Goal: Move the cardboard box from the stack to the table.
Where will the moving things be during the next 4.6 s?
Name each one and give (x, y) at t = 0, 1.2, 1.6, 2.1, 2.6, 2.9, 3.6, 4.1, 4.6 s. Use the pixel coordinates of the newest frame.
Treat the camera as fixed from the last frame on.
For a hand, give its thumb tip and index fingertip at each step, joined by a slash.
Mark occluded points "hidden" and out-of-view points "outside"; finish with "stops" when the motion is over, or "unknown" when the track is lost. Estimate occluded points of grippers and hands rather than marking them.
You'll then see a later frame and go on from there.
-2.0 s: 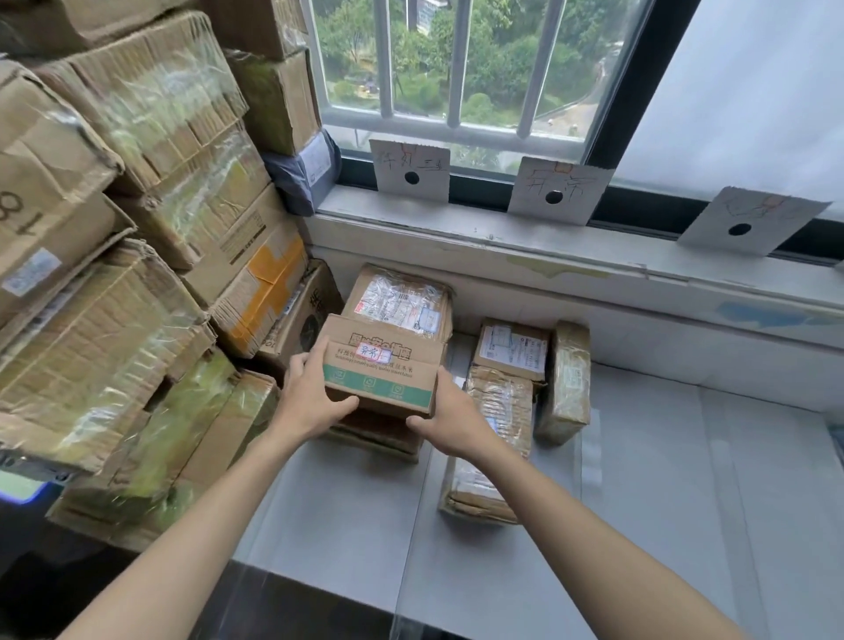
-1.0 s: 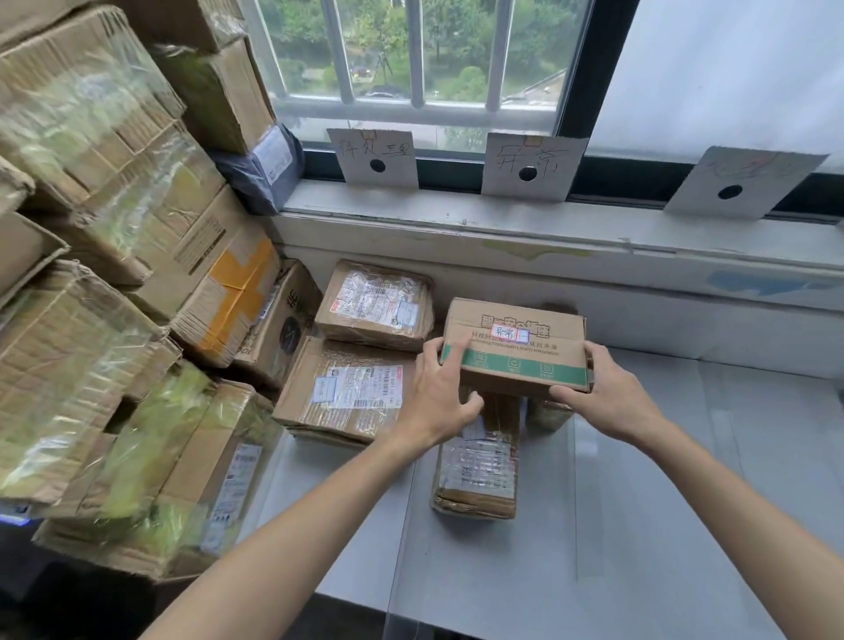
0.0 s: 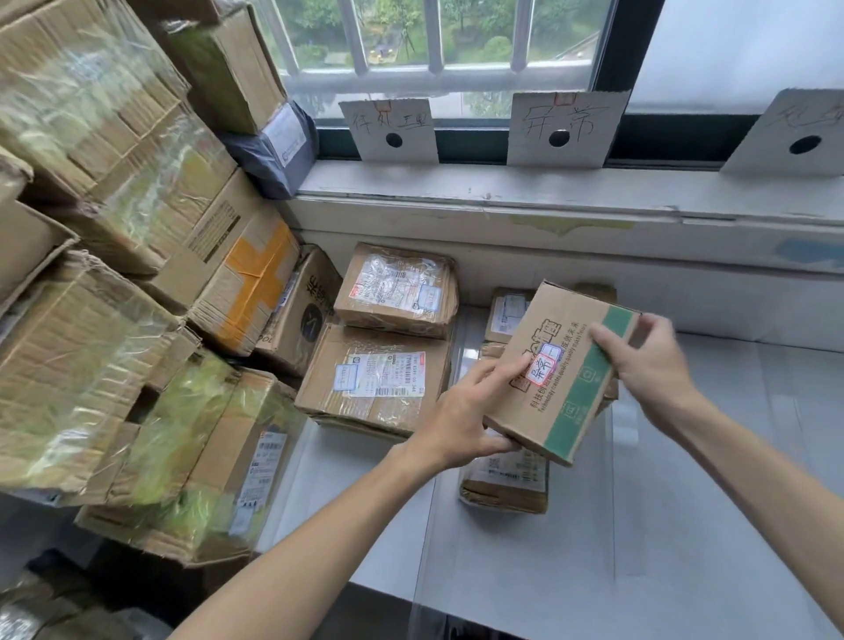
cardboard box with green stripe: (561, 369) (537, 332) stops
left hand: (521, 442)/(524, 353) (521, 393)/(509, 326) (498, 426)/(501, 353) (480, 452)/(493, 347) outside/(207, 538) unknown
right hand: (590, 328)/(620, 317) (564, 381)/(576, 349) (576, 441)/(588, 385) (581, 518)/(600, 418) outside/(449, 620) outside outside outside outside

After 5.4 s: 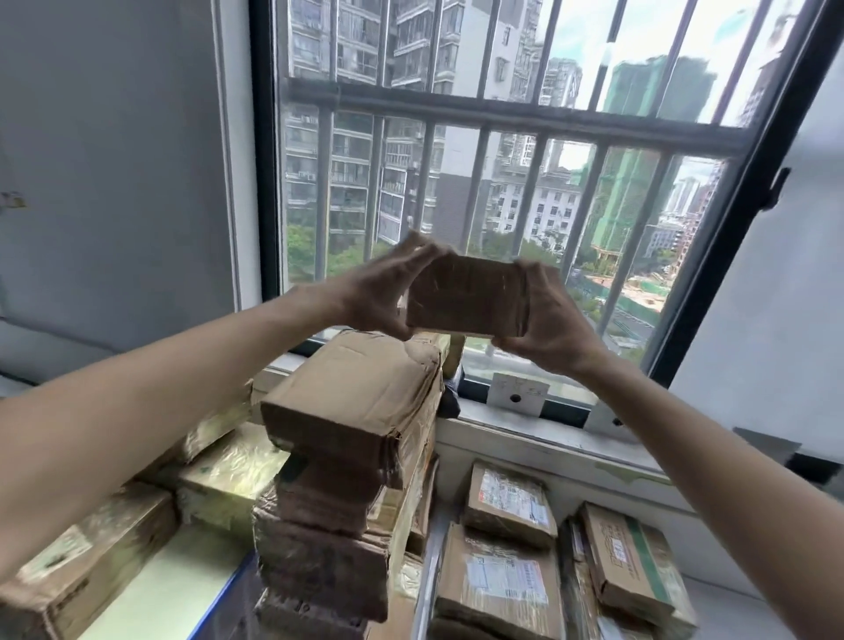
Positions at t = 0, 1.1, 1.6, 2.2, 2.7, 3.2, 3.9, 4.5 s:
small taped box with barcode label: (467, 296) (646, 459) outside outside outside outside outside outside
left hand: (418, 337)/(451, 258) (595, 542)/(618, 412) outside outside outside outside outside outside
right hand: (493, 339)/(511, 264) (758, 615)/(781, 449) outside outside outside outside outside outside

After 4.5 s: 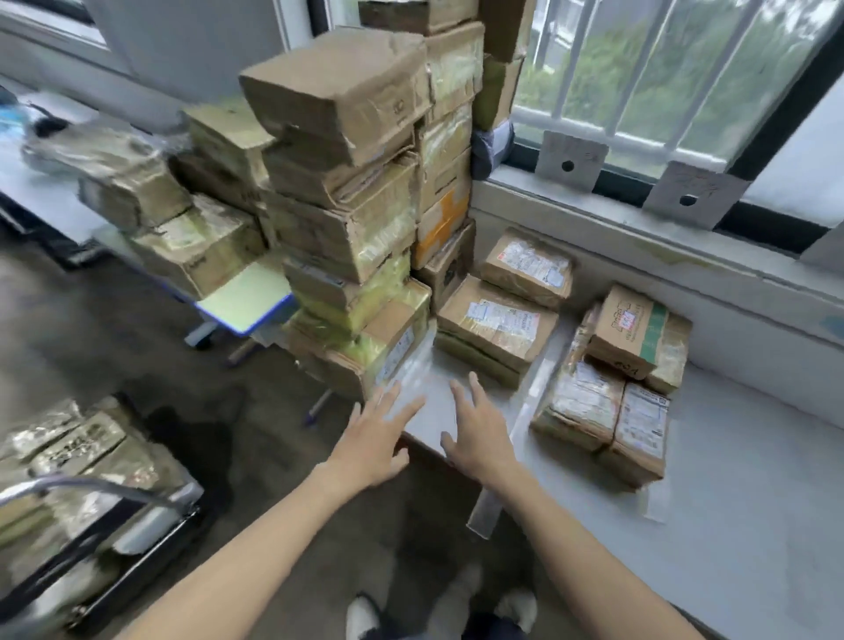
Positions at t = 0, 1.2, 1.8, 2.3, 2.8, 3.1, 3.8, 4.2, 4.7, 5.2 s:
flat square box with white label: (415, 13) (415, 13) (415, 2) outside outside outside (473, 134) (461, 178) (523, 244) (589, 292)
left hand: (406, 448)/(421, 393) outside (373, 15)/outside (388, 20)/outside outside outside (342, 88)/outside (356, 214)/(457, 29) (429, 263)/(557, 156) (516, 296)/(655, 225)
right hand: (444, 432)/(455, 380) outside (420, 20)/outside (396, 29)/outside outside outside (526, 22)/outside (522, 80)/(522, 76) (543, 190)/(640, 159) (582, 365)/(665, 235)

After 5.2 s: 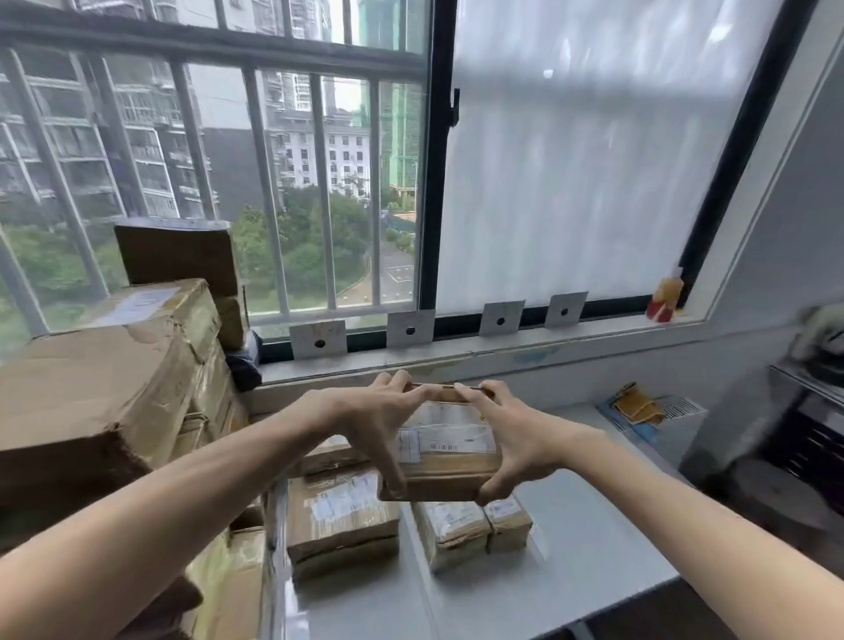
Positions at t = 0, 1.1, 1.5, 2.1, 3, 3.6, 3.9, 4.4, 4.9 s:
flat square box with white label: (442, 445) (598, 385) (585, 378) (590, 396) (575, 417) (566, 421) stops
left hand: (406, 488)/(449, 382) (589, 415)/(581, 357) (581, 401)/(569, 355) (590, 416)/(574, 377) (586, 431)/(562, 403) (578, 437)/(557, 407) (582, 440)/(565, 407) (572, 416)/(567, 377) (571, 390)/(563, 341)
right hand: (479, 501)/(455, 383) (626, 413)/(626, 353) (609, 399)/(603, 355) (616, 413)/(604, 379) (603, 426)/(589, 398) (593, 430)/(580, 401) (606, 429)/(591, 397) (622, 416)/(604, 379) (622, 383)/(595, 338)

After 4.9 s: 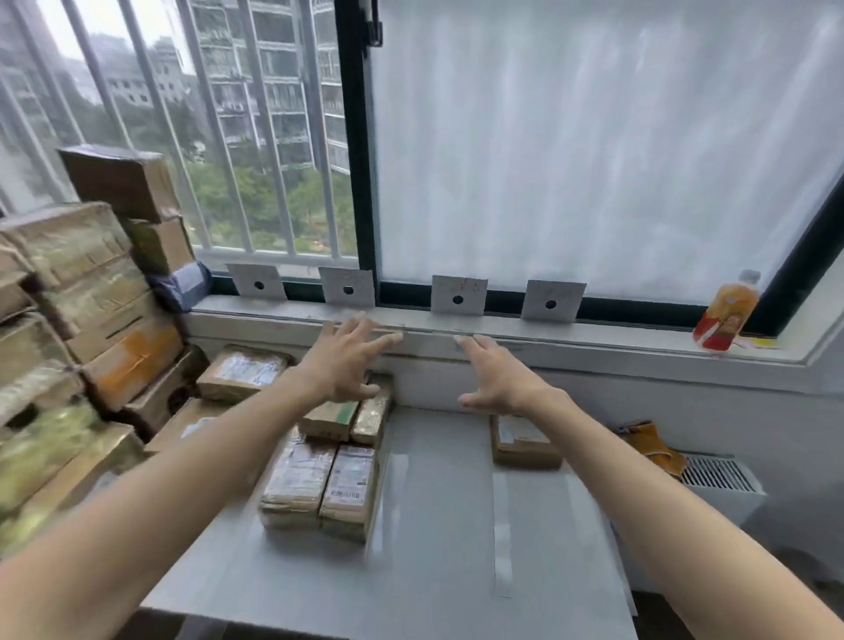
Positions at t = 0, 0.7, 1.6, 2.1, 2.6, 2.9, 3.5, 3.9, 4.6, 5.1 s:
plain brown box with side label: (119, 181) (119, 181) (119, 181) (119, 181) (114, 180) (120, 183) (125, 155) (130, 136) (221, 386) (223, 443)
left hand: (383, 391)/(402, 330) outside outside (13, 203)/(26, 161) (53, 193)/(58, 139) (67, 190)/(63, 149) (67, 172)/(62, 120) (52, 155)/(33, 85) (106, 416)/(144, 344) (117, 473)/(159, 395)
right hand: (458, 403)/(458, 336) (51, 349)/outside (57, 265)/(44, 202) (113, 236)/(107, 179) (140, 206)/(132, 151) (132, 192)/(129, 162) (149, 175)/(127, 131) (167, 166)/(139, 110) (246, 429)/(248, 354) (238, 485)/(250, 410)

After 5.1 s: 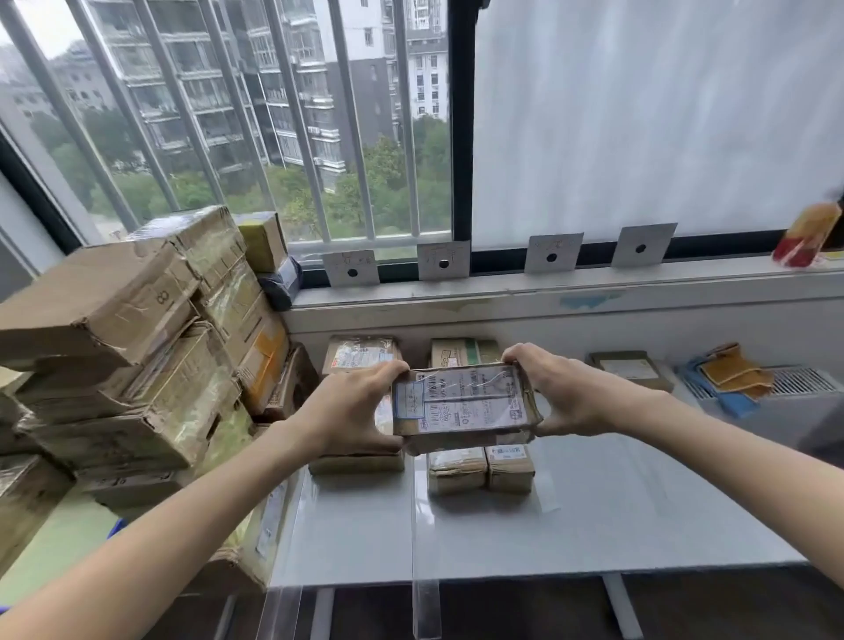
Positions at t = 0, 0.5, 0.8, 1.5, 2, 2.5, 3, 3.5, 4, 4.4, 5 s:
plain brown box with side label: (464, 405) (476, 418) (478, 402) (526, 377) (608, 413) (586, 403) (564, 388) (544, 367) stops
left hand: (411, 441)/(409, 368) (429, 450)/(425, 382) (430, 434)/(430, 363) (493, 412)/(490, 338) (574, 451)/(581, 382) (558, 429)/(559, 386) (549, 408)/(549, 377) (537, 386)/(532, 365) (555, 399)/(546, 370) (551, 436)/(548, 399) (567, 466)/(565, 418)
right hand: (517, 434)/(505, 367) (531, 448)/(511, 372) (529, 441)/(519, 369) (582, 423)/(587, 362) (634, 452)/(667, 376) (617, 422)/(625, 369) (599, 405)/(594, 370) (574, 381)/(571, 361) (574, 403)/(570, 372) (586, 421)/(588, 383) (620, 477)/(622, 424)

